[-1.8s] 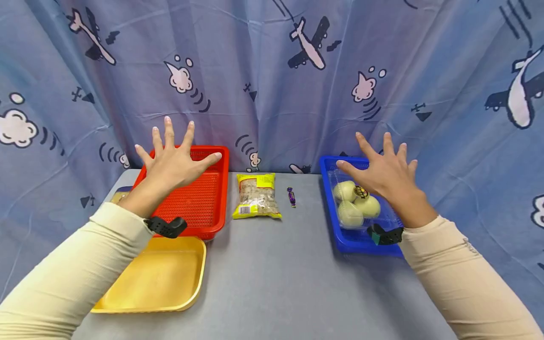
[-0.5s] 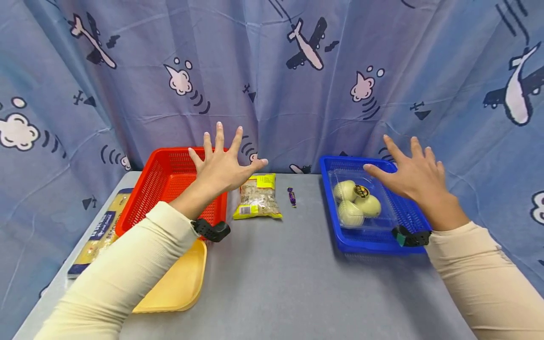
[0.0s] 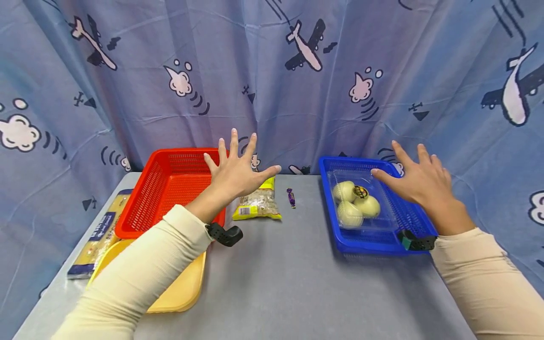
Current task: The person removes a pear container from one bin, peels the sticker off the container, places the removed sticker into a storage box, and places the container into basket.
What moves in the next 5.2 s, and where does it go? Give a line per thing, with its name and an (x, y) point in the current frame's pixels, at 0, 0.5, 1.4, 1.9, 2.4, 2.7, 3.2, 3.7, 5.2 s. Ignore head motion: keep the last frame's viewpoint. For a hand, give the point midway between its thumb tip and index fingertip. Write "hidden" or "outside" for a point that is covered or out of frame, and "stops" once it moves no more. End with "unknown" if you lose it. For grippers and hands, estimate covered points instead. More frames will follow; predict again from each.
left hand: (276, 149) (296, 160) (325, 185) (335, 194) (346, 203) (354, 208) (362, 216) (359, 221) (358, 224)
right hand: (395, 155) (404, 161) (406, 171) (405, 175) (403, 179) unknown

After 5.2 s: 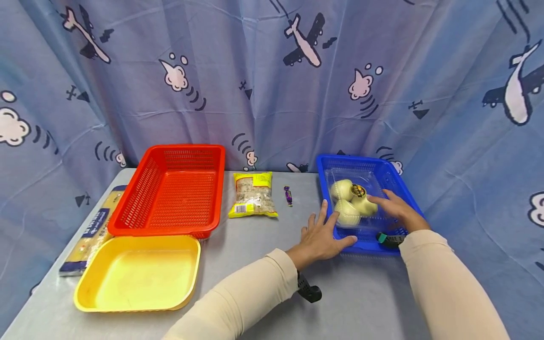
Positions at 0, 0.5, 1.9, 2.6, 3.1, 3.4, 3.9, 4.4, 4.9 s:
clear plastic container of pears: (358, 200) (358, 200) (359, 198) (368, 196) (373, 194) (375, 191) (378, 188) stops
round black and yellow sticker: (359, 191) (359, 191) (360, 188) (370, 186) (375, 183) (376, 181) (379, 176) (383, 173) (384, 172)
right hand: (385, 192) (385, 202) (385, 199) (397, 197) (399, 194) (402, 192) (406, 187) (414, 183) (417, 181)

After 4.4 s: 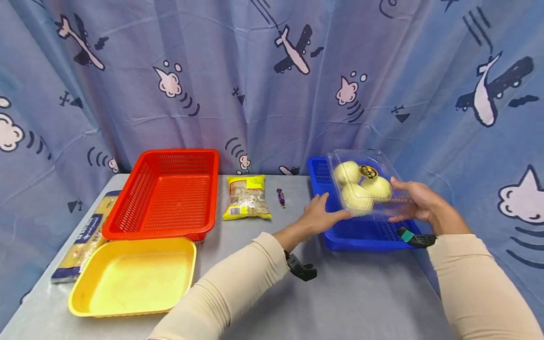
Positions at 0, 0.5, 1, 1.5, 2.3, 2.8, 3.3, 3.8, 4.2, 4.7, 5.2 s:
clear plastic container of pears: (366, 184) (366, 184) (365, 184) (355, 185) (335, 189) (321, 193) (302, 198) (286, 206) (280, 215) (273, 225) (268, 234)
round black and yellow sticker: (368, 172) (368, 169) (366, 169) (357, 169) (336, 173) (323, 177) (305, 183) (289, 192) (282, 201) (276, 212) (270, 221)
left hand: (348, 201) (345, 181) (346, 177) (341, 181) (317, 183) (303, 189) (283, 196) (267, 205) (261, 216) (255, 228) (252, 239)
right hand: (398, 182) (400, 180) (397, 181) (391, 184) (369, 192) (359, 199) (342, 206) (327, 215) (319, 224) (311, 233) (304, 240)

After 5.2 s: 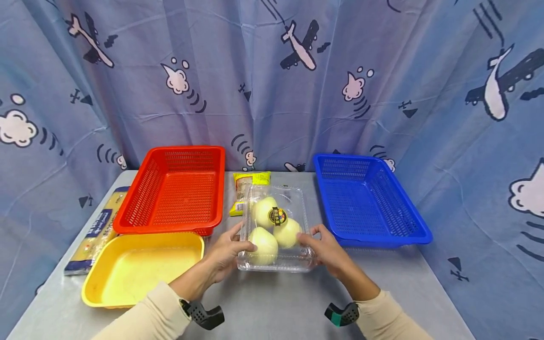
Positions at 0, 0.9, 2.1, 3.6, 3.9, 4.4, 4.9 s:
clear plastic container of pears: (275, 230) (270, 237) stops
round black and yellow sticker: (277, 216) (271, 224) stops
left hand: (259, 234) (255, 243) (255, 247) stops
right hand: (312, 235) (304, 241) (308, 228) (279, 210) (275, 213) (271, 215) (271, 218)

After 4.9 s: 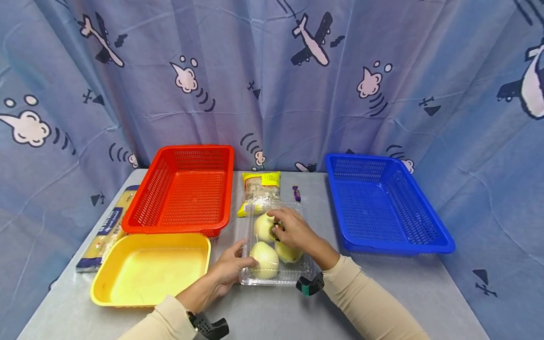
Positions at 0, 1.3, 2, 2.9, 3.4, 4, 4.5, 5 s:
round black and yellow sticker: (276, 230) (283, 231) (290, 221) (303, 215) stops
left hand: (261, 252) (261, 251) (261, 250) (249, 231) (238, 224) (217, 220) (196, 222) (173, 230)
right hand: (279, 221) (289, 225) (304, 215) (318, 209) stops

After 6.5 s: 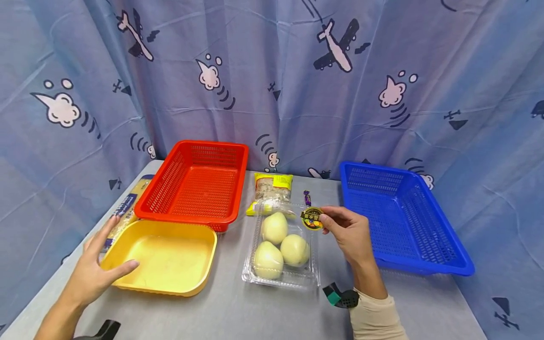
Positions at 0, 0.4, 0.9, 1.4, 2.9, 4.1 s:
round black and yellow sticker: (312, 218) (309, 220) (308, 220) (306, 221) (280, 210) (231, 206)
left hand: (138, 236) (135, 245) (136, 252) (137, 258) stops
right hand: (329, 213) (327, 213) (325, 213) (323, 215) (298, 205) (250, 201)

